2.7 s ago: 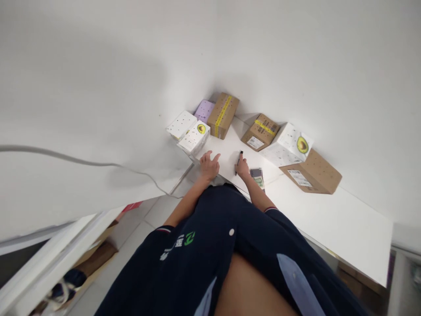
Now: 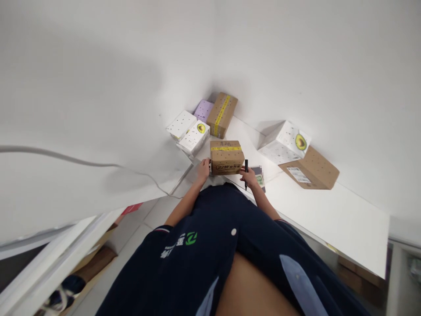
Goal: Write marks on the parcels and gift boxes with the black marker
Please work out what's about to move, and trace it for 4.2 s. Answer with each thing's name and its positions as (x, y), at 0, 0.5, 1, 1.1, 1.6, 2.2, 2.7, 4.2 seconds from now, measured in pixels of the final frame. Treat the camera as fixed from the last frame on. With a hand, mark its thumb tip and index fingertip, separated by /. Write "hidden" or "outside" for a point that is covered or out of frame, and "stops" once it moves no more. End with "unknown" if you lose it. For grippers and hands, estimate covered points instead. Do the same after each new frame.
black marker: (246, 173) (253, 164) (251, 162) (250, 164) (247, 169) (244, 169) (244, 171) (251, 150)
right hand: (240, 172)/(239, 167) (246, 159)/(245, 160) (242, 161)/(242, 155) (242, 162)/(242, 156) (242, 158)/(241, 164) (236, 163)/(238, 161) (240, 163)/(239, 163) (241, 144)/(246, 146)

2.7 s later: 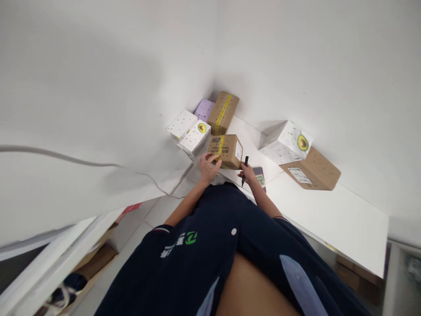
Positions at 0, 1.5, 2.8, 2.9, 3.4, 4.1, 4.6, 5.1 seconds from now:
black marker: (245, 170) (254, 151) (251, 147) (251, 147) (251, 147) (259, 154) (243, 156) (243, 156)
left hand: (219, 161)/(217, 156) (231, 164)/(230, 156) unknown
right hand: (240, 163)/(240, 163) (242, 144)/(246, 146) (239, 143)/(239, 146) (238, 142)/(239, 146) (238, 142)/(239, 145) (248, 157)/(247, 161) (245, 166)/(246, 168) (252, 180)/(261, 175)

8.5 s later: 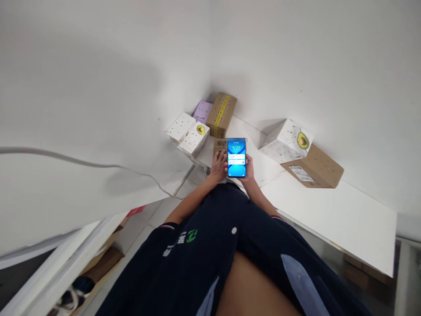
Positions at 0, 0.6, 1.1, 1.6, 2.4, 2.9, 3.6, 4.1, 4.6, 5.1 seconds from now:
black marker: (242, 154) (242, 154) (242, 154) (242, 154) (242, 154) (237, 157) (303, 159) (253, 161) (271, 162) (260, 163)
smartphone: (237, 158) (261, 176) (264, 178) stops
small brown parcel with yellow tape: (221, 149) (228, 152) (227, 152) (225, 151) (214, 99) stops
larger white avocado gift box: (288, 141) (288, 141) (288, 141) (288, 141) (288, 141) (288, 141) (286, 140) (246, 151) (237, 154) (237, 151)
left hand: (232, 163)/(232, 156) (230, 166)/(235, 155) (229, 166)/(233, 155) (230, 165)/(231, 157) (228, 145)/(225, 131) (221, 160)/(224, 155) (267, 145)/(266, 135) (224, 160)/(227, 158) (218, 162)/(216, 156) (220, 160)/(219, 153)
right hand: (244, 153)/(231, 153) (256, 178)/(265, 174) (242, 163)/(239, 165) (239, 159)/(234, 160) (233, 130)/(231, 123) (231, 161)/(235, 153) (295, 149)/(293, 154) (241, 163)/(240, 157) (264, 156)/(261, 158) (254, 156)/(253, 161)

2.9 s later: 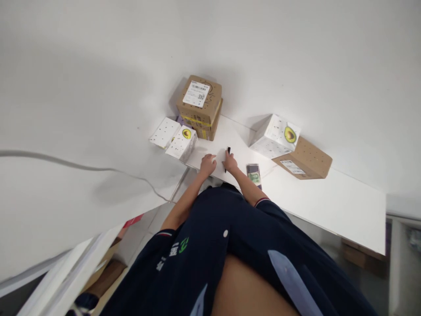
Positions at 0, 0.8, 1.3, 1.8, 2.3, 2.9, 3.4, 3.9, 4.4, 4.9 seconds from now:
black marker: (228, 158) (291, 154) (239, 164) (260, 161) (250, 161) (251, 157) (250, 162) (254, 163) (240, 154) (233, 156)
larger white avocado gift box: (276, 136) (274, 135) (235, 151) (227, 154) (227, 151) (226, 159) (225, 158) (226, 152) (226, 147) (227, 146)
left hand: (214, 161)/(217, 156) (258, 142)/(256, 131) (217, 161)/(219, 159) (210, 163)/(208, 158) stops
right hand: (224, 161)/(227, 152) (285, 142)/(284, 147) (233, 163)/(231, 156) (255, 153)/(253, 155) (245, 154)/(245, 158) (244, 152)/(245, 151) (243, 156)/(244, 157) (250, 151)/(249, 156) (241, 145)/(234, 149) (222, 154)/(225, 156)

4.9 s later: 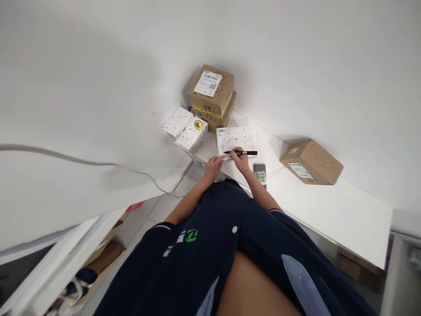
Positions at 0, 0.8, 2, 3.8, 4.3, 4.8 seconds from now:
black marker: (241, 153) (240, 153) (251, 166) stops
smartphone: (260, 175) (260, 175) (259, 173) (225, 170) (227, 169) (231, 167)
larger white avocado gift box: (236, 142) (236, 142) (236, 142) (240, 122) stops
right hand: (230, 150)/(232, 152) (230, 151)/(231, 152) (252, 169)/(257, 169) (231, 161)/(219, 166) (233, 160)/(219, 164) (237, 158)/(223, 160)

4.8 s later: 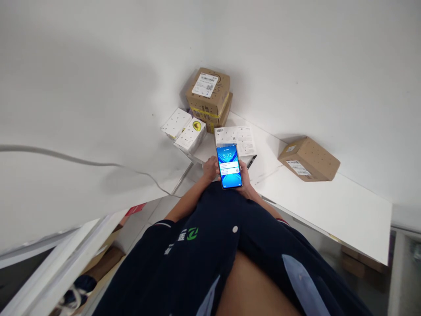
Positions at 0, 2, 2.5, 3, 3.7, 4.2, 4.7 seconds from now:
black marker: (251, 163) (315, 177) (312, 162) (280, 152) (258, 169) (259, 167) (254, 171)
smartphone: (230, 166) (261, 178) stops
long brown cardboard parcel: (309, 160) (306, 160) (286, 149) (255, 154) (233, 155) (233, 154) (227, 150)
left hand: (219, 161)/(221, 162) (237, 152)/(241, 143) (229, 167)/(232, 163) unknown
right hand: (236, 158)/(222, 160) (306, 175)/(307, 176) (304, 153)/(308, 159) (269, 148)/(272, 149) (248, 163)/(253, 168) (251, 160)/(255, 166) (247, 162)/(248, 166)

